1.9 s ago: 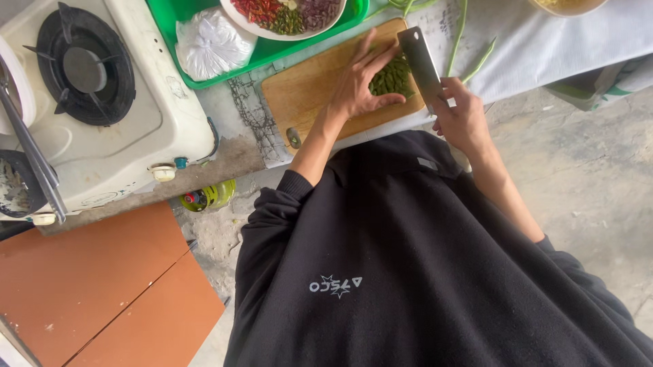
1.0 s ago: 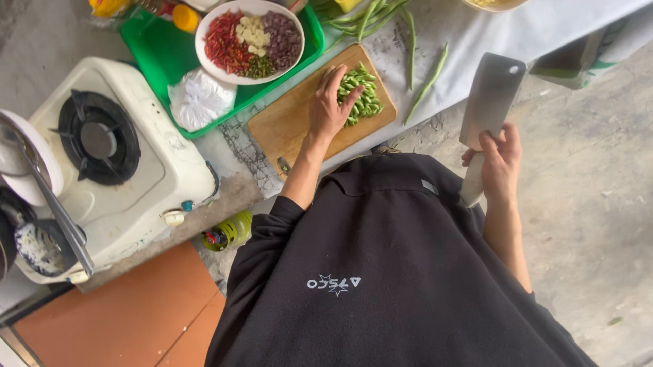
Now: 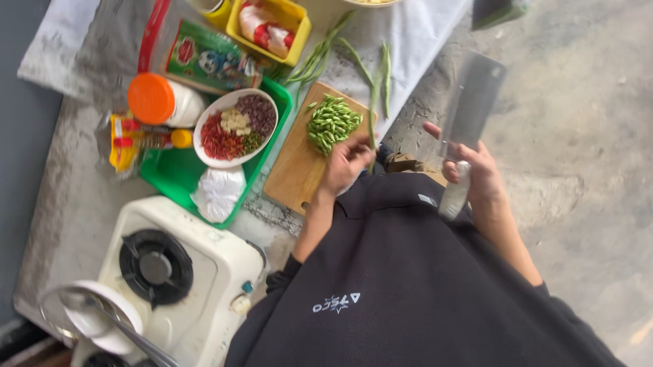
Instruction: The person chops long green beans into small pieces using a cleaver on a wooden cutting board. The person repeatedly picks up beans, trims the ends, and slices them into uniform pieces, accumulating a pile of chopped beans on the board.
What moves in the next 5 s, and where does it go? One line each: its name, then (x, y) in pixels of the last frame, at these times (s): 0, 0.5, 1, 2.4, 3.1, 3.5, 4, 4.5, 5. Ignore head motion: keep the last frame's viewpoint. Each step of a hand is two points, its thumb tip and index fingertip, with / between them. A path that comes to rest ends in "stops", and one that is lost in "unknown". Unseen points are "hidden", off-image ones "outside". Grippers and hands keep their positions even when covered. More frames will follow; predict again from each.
steel cleaver: (472, 107) (459, 157) (504, 176) (442, 215) (449, 212) (449, 204) (445, 201) (451, 187) (466, 188)
long green bean: (372, 120) (397, 207) (408, 168) (380, 194) (379, 197) (378, 199) (380, 197) (381, 196) (433, 174)
left hand: (373, 155)/(378, 137) (410, 196)/(418, 179) (412, 161)/(426, 154) (440, 201)/(453, 181) (445, 197)/(453, 185) (447, 193)/(445, 187) (442, 196)/(449, 187) (446, 192)/(439, 192) (451, 190)/(461, 178)
right hand: (466, 149)/(446, 127) (440, 189)/(440, 174) (467, 203)/(475, 177) (438, 255)/(464, 183) (448, 249)/(465, 184) (446, 240)/(464, 182) (442, 233)/(460, 182) (449, 223)/(460, 184) (471, 229)/(464, 191)

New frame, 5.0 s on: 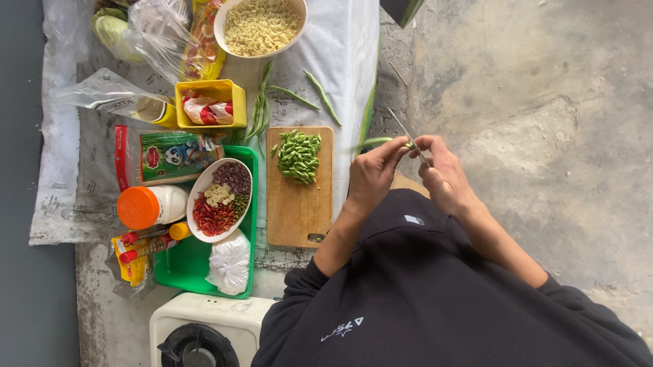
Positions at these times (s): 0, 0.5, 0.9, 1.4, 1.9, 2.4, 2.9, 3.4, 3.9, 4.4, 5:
steel cleaver: (410, 139) (409, 141) (419, 136) (482, 100) (521, 83) (438, 154) (396, 192) (395, 193) (397, 186) (400, 181) (428, 163)
long green bean: (377, 143) (377, 118) (379, 108) (410, 112) (370, 123) (354, 113) (348, 112) (351, 114) (353, 113) (362, 114) (381, 130)
left hand: (404, 149)/(407, 135) (394, 146)/(374, 123) (395, 150)/(380, 120) (401, 169)/(395, 133) (383, 164)/(382, 141) (377, 149)/(376, 130) (382, 154)/(379, 130) (383, 156)/(380, 134) (387, 156)/(384, 136) (392, 165)/(391, 138) (392, 164)/(395, 136)
right hand: (428, 169)/(416, 144) (434, 166)/(404, 154) (446, 164)/(413, 135) (500, 128)/(455, 123) (534, 104)/(525, 81) (461, 181)/(427, 144) (412, 226)/(404, 152) (412, 225)/(402, 157) (411, 216)/(401, 157) (415, 207)/(400, 157) (448, 194)/(421, 145)

